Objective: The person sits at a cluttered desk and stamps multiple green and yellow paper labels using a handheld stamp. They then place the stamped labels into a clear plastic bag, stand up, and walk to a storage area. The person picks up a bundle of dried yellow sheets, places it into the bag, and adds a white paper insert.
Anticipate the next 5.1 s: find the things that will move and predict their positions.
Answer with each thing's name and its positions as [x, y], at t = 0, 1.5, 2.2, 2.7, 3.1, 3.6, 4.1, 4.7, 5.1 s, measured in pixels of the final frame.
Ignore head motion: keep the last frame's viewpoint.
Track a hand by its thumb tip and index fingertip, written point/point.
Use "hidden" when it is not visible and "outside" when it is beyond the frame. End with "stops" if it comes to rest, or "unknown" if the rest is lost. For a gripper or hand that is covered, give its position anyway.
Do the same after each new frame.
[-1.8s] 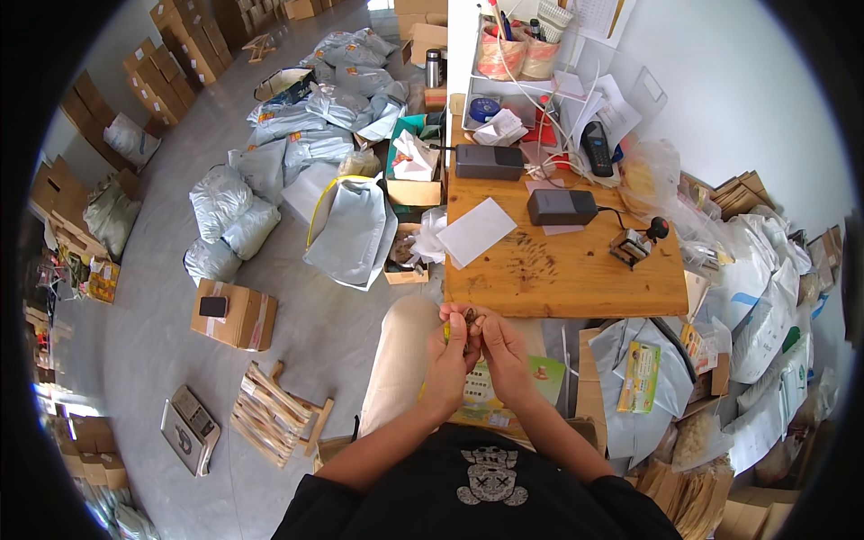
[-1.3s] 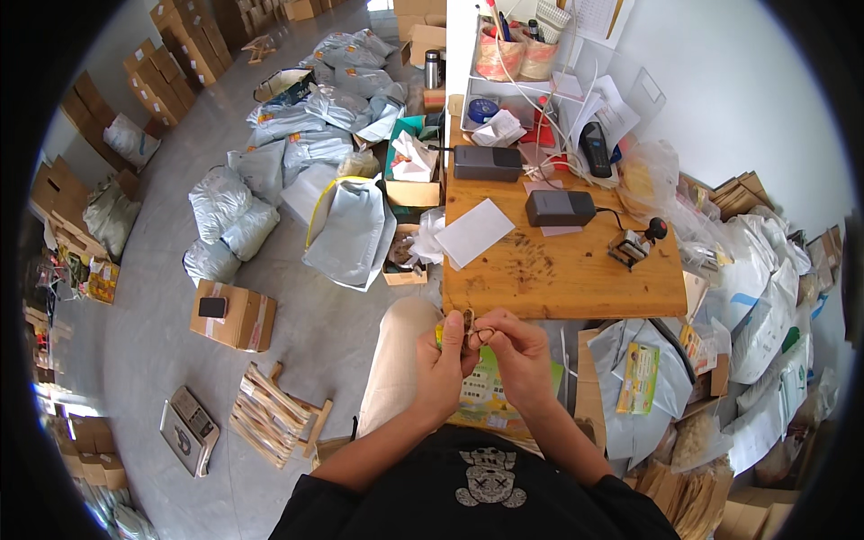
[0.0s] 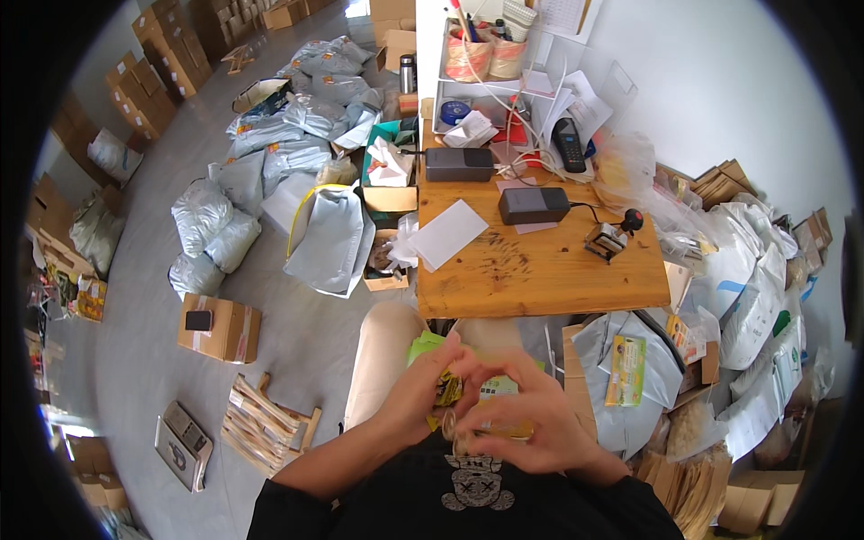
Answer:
stack of green and yellow labels: [486, 390] [476, 384] [501, 252] [508, 242] [499, 289] [504, 304] [529, 246] [438, 198] [393, 219]
small yellow tool: [445, 389] [371, 353] [382, 342] [396, 326] [392, 336] [368, 350] [331, 382] [280, 425] [239, 456]
left hand: [447, 330]/[472, 374] [390, 343]/[398, 353] [393, 329]/[401, 334] [407, 316]/[401, 323] [398, 329]/[388, 332] [372, 341]/[364, 354] [337, 458]/[355, 477] [273, 415]/[295, 428] [234, 442]/[254, 452]
right hand: [472, 441]/[474, 421] [526, 390]/[529, 368] [542, 299]/[545, 286] [539, 284]/[541, 276] [534, 311]/[525, 300] [541, 320]/[535, 315] [569, 266]/[572, 278] [477, 212]/[488, 213] [423, 225]/[443, 224]

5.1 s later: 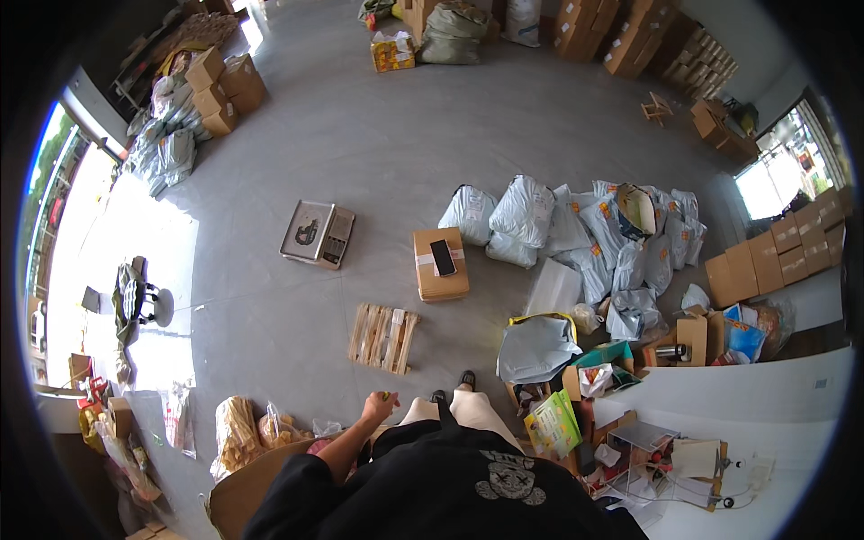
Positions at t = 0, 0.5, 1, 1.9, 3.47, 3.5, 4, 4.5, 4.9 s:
stack of green and yellow labels: [552, 427] [496, 309] [418, 286] [383, 165] [506, 84] [514, 86] [571, 95] [609, 130] [606, 164]
small yellow tool: [387, 397] hidden hidden hidden hidden hidden hidden hidden [630, 96]
left hand: [397, 395]/[396, 406] [397, 335]/[405, 347] [340, 265]/[366, 273] [344, 130]/[347, 144] [505, 54]/[502, 62] [510, 56]/[506, 64] [571, 64]/[567, 70] [619, 95]/[613, 97] [635, 102]/[629, 105]
right hand: [550, 451]/[553, 456] [515, 317]/[509, 323] [458, 267]/[448, 269] [400, 141]/[403, 142] [530, 77]/[525, 80] [535, 79]/[531, 81] [580, 85]/[576, 87] [611, 124]/[610, 127] [615, 153]/[612, 158]

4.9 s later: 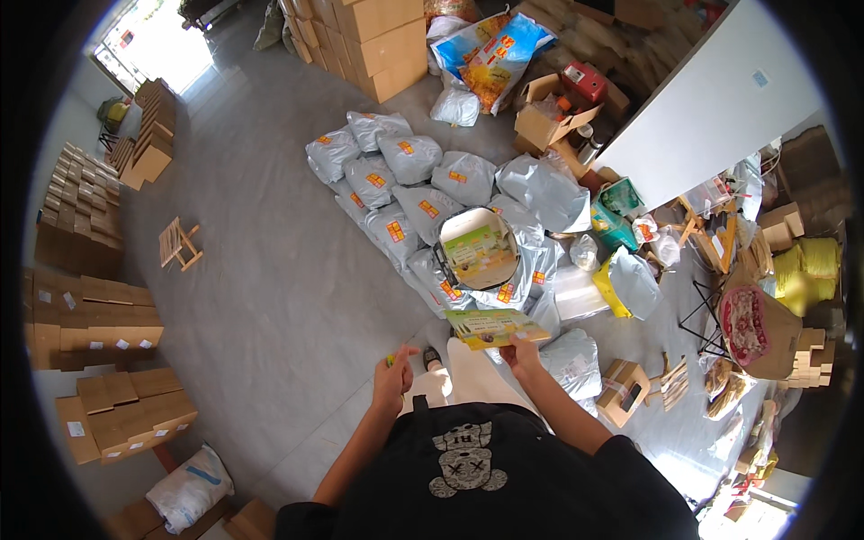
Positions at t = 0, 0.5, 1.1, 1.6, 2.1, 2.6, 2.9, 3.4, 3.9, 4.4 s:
stack of green and yellow labels: [495, 327] [489, 272] [481, 252] stops
small yellow tool: [390, 359] [382, 352] [379, 323] [432, 340] hidden hidden hidden hidden hidden hidden
left hand: [405, 346]/[417, 353] [395, 336]/[407, 340] [388, 307]/[396, 322] [400, 298]/[444, 306] [387, 339]/[419, 343] [381, 357]/[412, 344] [380, 346]/[402, 339] [376, 405]/[392, 420] [433, 432]/[439, 443] [432, 433]/[435, 441]
right hand: [513, 331]/[512, 330] [500, 271]/[501, 272] [479, 299]/[477, 298] [444, 372]/[414, 297] [436, 382]/[403, 353] [432, 391]/[394, 379] [423, 397]/[380, 381] [443, 301]/[442, 286] [503, 311]/[505, 307] [492, 293]/[488, 298]

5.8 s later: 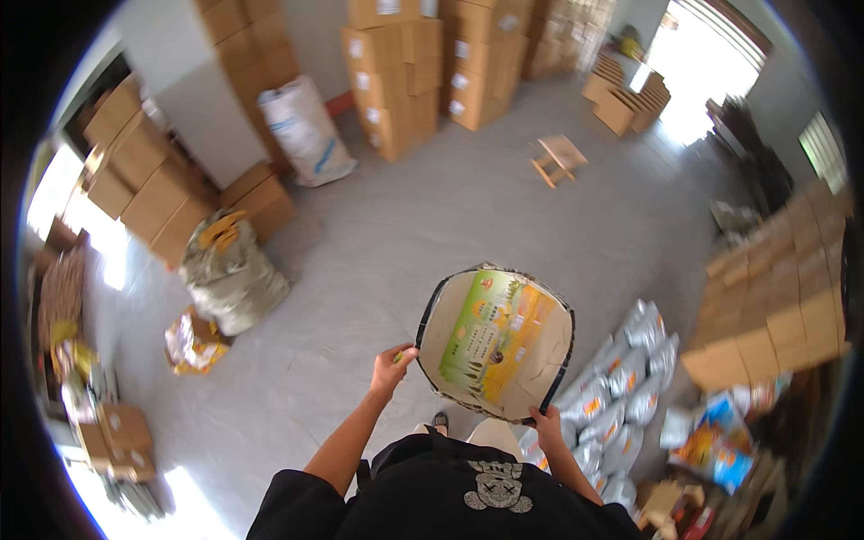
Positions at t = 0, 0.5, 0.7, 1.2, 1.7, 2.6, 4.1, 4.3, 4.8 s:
stack of green and yellow labels: [494, 337] [421, 290] [402, 275] [363, 226] [364, 184] [410, 155] [395, 162] [391, 156] [391, 122]
cardboard tray with black rim: [495, 343] [412, 275] [392, 258] [351, 207] [346, 158] [396, 120] [378, 105] [379, 99] [386, 75]
small yellow tool: [398, 356] hidden hidden hidden hidden [305, 105] hidden hidden hidden
left hand: [413, 346]/[415, 353] [377, 315]/[372, 330] [368, 297]/[368, 311] [340, 243]/[340, 253] [322, 181]/[323, 192] [311, 97]/[317, 107] [305, 112]/[305, 112] [311, 95]/[318, 85] [363, 78]/[368, 90]
right hand: [530, 408]/[527, 403] [482, 308]/[484, 309] [467, 272]/[468, 272] [412, 207]/[416, 204] [403, 175]/[411, 172] [427, 127]/[430, 129] [376, 128]/[378, 130] [373, 130]/[374, 133] [375, 122]/[377, 124]

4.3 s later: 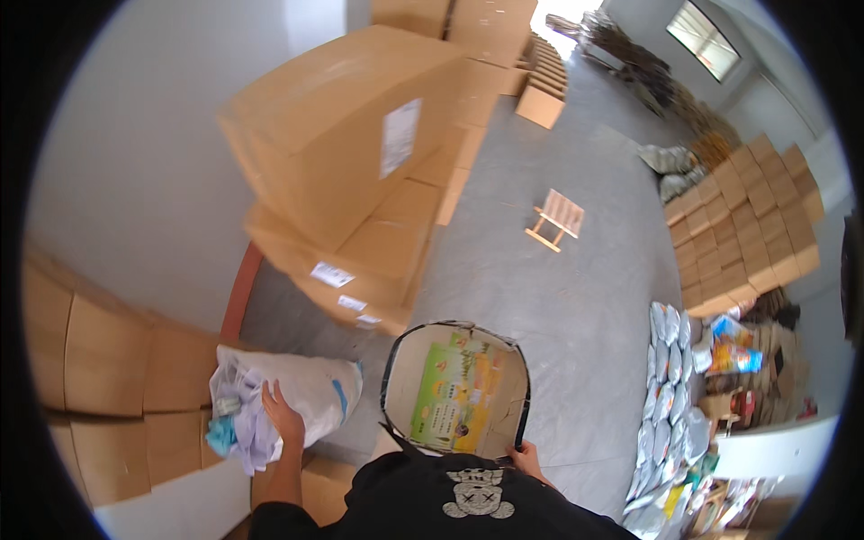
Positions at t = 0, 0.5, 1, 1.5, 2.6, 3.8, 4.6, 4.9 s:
stack of green and yellow labels: [455, 396] [483, 394] [528, 351] [584, 289] [621, 186] [665, 158] [666, 136] [662, 127]
cardboard tray with black rim: [456, 391] [483, 387] [529, 348] [583, 284] [621, 185] [669, 160] [666, 137] [662, 127]
left hand: [285, 406]/[277, 382] [423, 391]/[424, 387] [470, 323]/[478, 330] [554, 275]/[550, 276] [602, 160]/[591, 166] [664, 148]/[663, 151] [659, 130]/[655, 134] [656, 123]/[652, 128]
right hand: [505, 447]/[502, 443] [523, 452]/[518, 447] [562, 417]/[559, 412] [605, 347]/[604, 342] [635, 218]/[634, 236] [674, 163]/[675, 157] [680, 139]/[679, 136] [677, 131]/[678, 127]

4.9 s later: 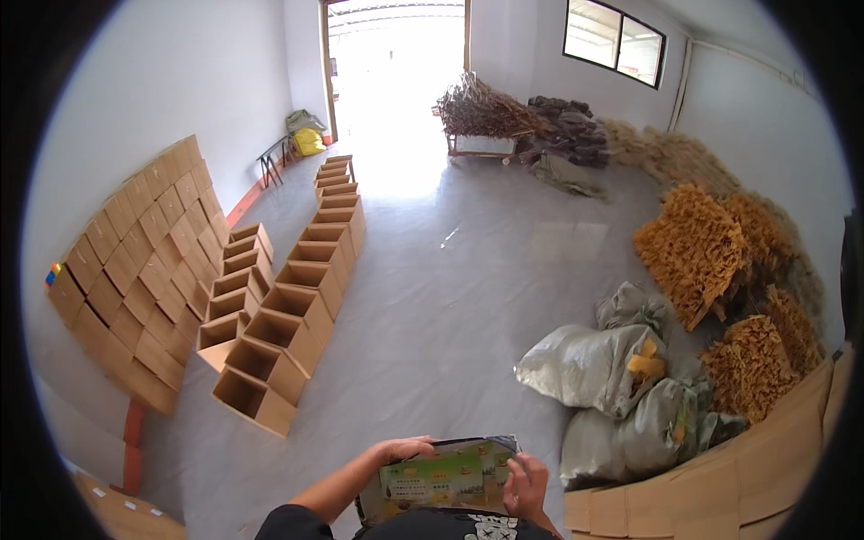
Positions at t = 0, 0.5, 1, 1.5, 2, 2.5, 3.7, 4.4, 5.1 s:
stack of green and yellow labels: [443, 483] [479, 380] [502, 300] [516, 242] [536, 214] [557, 173] [593, 159] [604, 150] [624, 153]
cardboard tray with black rim: [441, 483] [478, 381] [503, 300] [518, 242] [537, 214] [561, 175] [595, 159] [605, 150] [626, 154]
left hand: [434, 456]/[444, 451] [476, 355]/[480, 359] [493, 281]/[498, 281] [511, 231]/[513, 235] [530, 206]/[519, 212] [553, 165]/[544, 172] [591, 156]/[582, 158] [604, 150]/[600, 152] [621, 152]/[616, 155]
right hand: [511, 476]/[513, 461] [539, 391]/[549, 392] [554, 295]/[556, 296] [561, 245]/[561, 249] [569, 216]/[571, 221] [587, 172]/[588, 176] [615, 163]/[614, 166] [623, 154]/[623, 156] [640, 156]/[641, 158]

